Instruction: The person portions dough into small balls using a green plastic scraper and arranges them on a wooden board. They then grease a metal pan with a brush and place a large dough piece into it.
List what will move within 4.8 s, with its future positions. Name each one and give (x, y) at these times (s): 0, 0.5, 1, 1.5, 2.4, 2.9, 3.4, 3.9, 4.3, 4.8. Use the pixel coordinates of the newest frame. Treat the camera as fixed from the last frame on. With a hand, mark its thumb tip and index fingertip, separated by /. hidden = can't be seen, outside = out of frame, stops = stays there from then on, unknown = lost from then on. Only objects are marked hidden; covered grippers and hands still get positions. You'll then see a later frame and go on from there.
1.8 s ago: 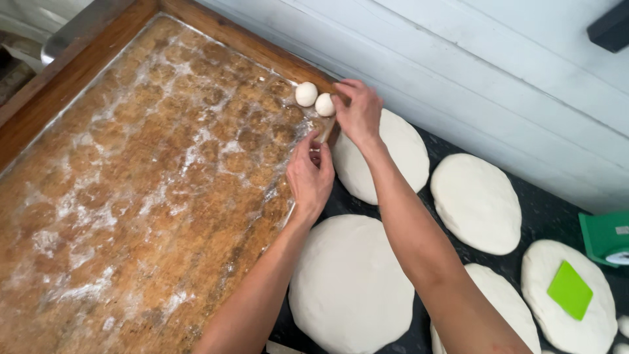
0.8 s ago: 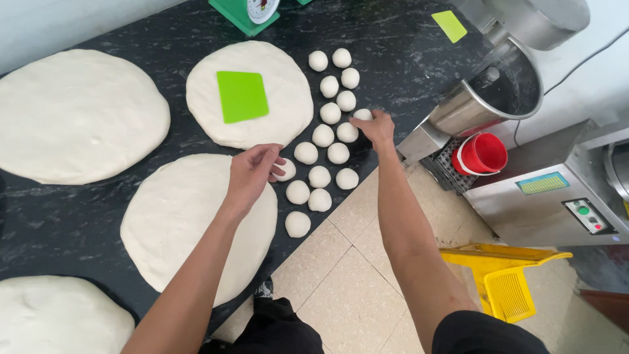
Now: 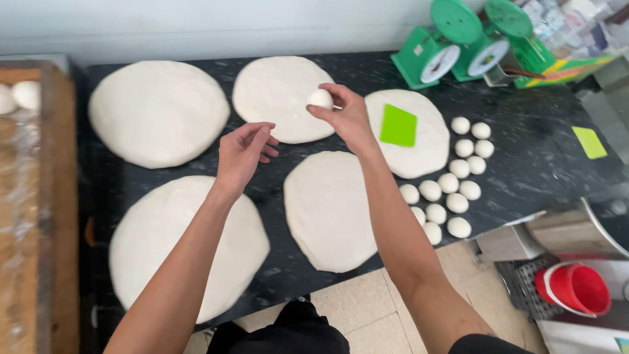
small dough ball: (320, 100) (33, 109) outside outside stops
small dough ball: (484, 148) hidden hidden hidden (476, 163) (474, 150) (207, 97) outside outside outside
left hand: (266, 128)/(274, 126) (7, 154)/(25, 145) outside (5, 121)/(28, 114) (423, 184)/(420, 177) (393, 158)/(393, 158) (200, 120)/(209, 113) outside outside (173, 110)/(191, 108)
right hand: (310, 110)/(319, 88) (36, 125)/(22, 86) outside (32, 63)/(26, 42) (473, 167)/(491, 162) (465, 154)/(477, 144) (206, 112)/(199, 80) outside outside (245, 67)/(247, 60)

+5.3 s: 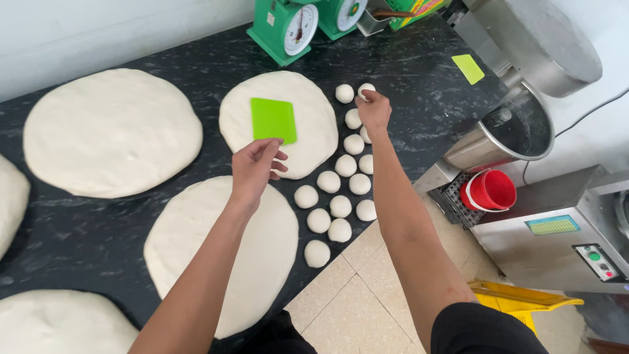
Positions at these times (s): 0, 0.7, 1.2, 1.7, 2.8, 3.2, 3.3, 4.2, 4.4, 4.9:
small dough ball: (367, 91) (361, 94) (54, 130) outside outside stops
small dough ball: (344, 93) (344, 93) (344, 93) (344, 93) (344, 93) (343, 93) (342, 93) (269, 76) (80, 124) outside
left hand: (275, 143)/(283, 143) (286, 132)/(291, 133) (30, 197)/(58, 182) outside outside (240, 149)/(255, 145) (264, 142)/(277, 139) (181, 148)/(198, 139) (0, 215)/(39, 187) outside
right hand: (358, 99)/(364, 92) (354, 98)/(362, 86) (52, 154)/(21, 116) outside (1, 111)/(3, 91) (321, 98)/(326, 88) (336, 98)/(342, 88) (264, 88)/(266, 63) (89, 140)/(68, 102) outside

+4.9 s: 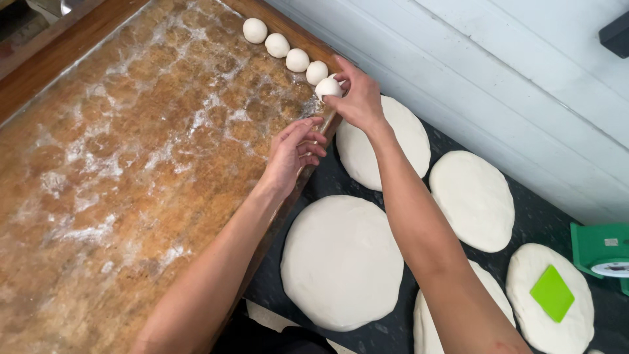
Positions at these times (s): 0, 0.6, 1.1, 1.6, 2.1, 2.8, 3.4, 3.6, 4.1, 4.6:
small dough ball: (328, 89) (326, 103) stops
small dough ball: outside outside outside outside (623, 337) (345, 100) (305, 91) stops
left hand: (307, 124)/(321, 121) (380, 142)/(393, 146) (553, 314)/(555, 320) (570, 345)/(566, 342) (557, 310)/(555, 309) (338, 135)/(346, 131) (331, 130)/(342, 129) (398, 158)/(410, 160) (563, 331)/(562, 344) outside
right hand: (326, 99)/(337, 56) (405, 113)/(412, 103) (599, 330)/(599, 327) outside/(596, 350) (599, 332)/(618, 322) (338, 113)/(349, 70) (336, 86)/(349, 61) (411, 117)/(417, 114) outside outside

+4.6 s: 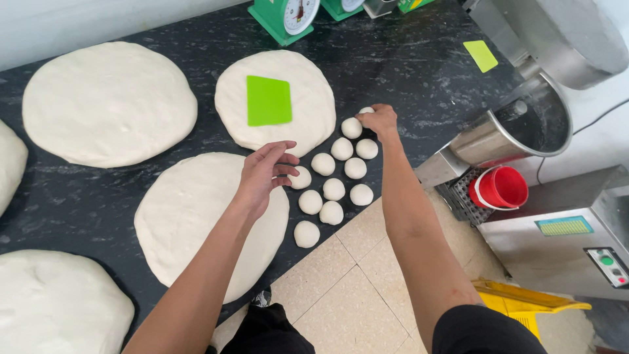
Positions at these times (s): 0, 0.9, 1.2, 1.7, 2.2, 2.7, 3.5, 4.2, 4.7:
small dough ball: (367, 114) outside outside outside outside stops
small dough ball: (352, 128) (352, 128) (352, 128) (352, 128) (352, 128) (353, 129) (209, 111) outside outside
left hand: (282, 147)/(295, 146) outside outside outside outside/(20, 192) (260, 176)/(276, 174) (121, 186)/(149, 177) outside outside
right hand: (358, 117)/(369, 110) outside outside outside outside/(4, 120) (347, 130)/(360, 116) (209, 130)/(211, 96) outside outside

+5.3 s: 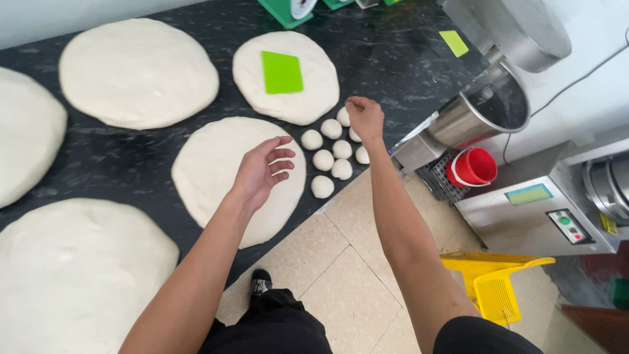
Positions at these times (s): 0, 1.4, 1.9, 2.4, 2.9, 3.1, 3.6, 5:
small dough ball: (356, 134) (356, 134) (356, 134) (356, 134) (360, 133) (363, 136) (332, 118) outside
left hand: (276, 141)/(290, 141) outside outside outside (296, 152)/(309, 153) (321, 153)/(330, 156) (273, 149)/(284, 148) outside
right hand: (349, 104)/(351, 100) outside outside outside (357, 132)/(366, 124) (356, 141)/(369, 129) (325, 127)/(332, 106) outside

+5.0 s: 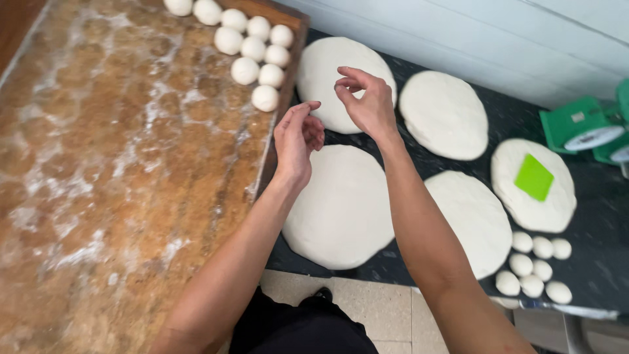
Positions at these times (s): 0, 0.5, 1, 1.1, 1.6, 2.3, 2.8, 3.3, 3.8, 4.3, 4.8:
small dough ball: (558, 292) (558, 292) (544, 284) (547, 285) (496, 168) (189, 7) outside outside hidden hidden hidden
small dough ball: (560, 249) (560, 249) (560, 249) (560, 249) (560, 249) (560, 249) (560, 249) (560, 249) (560, 249) (545, 246) (491, 140)
left hand: (305, 107)/(316, 106) (500, 213)/(504, 218) (537, 252)/(539, 257) (534, 249)/(538, 254) (474, 158)/(455, 148) (190, 31)/(182, 26) (158, 50)/(166, 42) (281, 25)/(296, 23) (512, 199)/(512, 205) (525, 222)/(522, 226) (486, 140)/(459, 131)
right hand: (339, 89)/(340, 68) (546, 234)/(550, 227) (527, 281)/(541, 277) (531, 283)/(540, 276) (462, 171)/(473, 150) (197, 31)/outside (152, 1)/outside (319, 1)/outside (540, 195)/(543, 193) (535, 244)/(546, 240) (480, 147)/(491, 123)

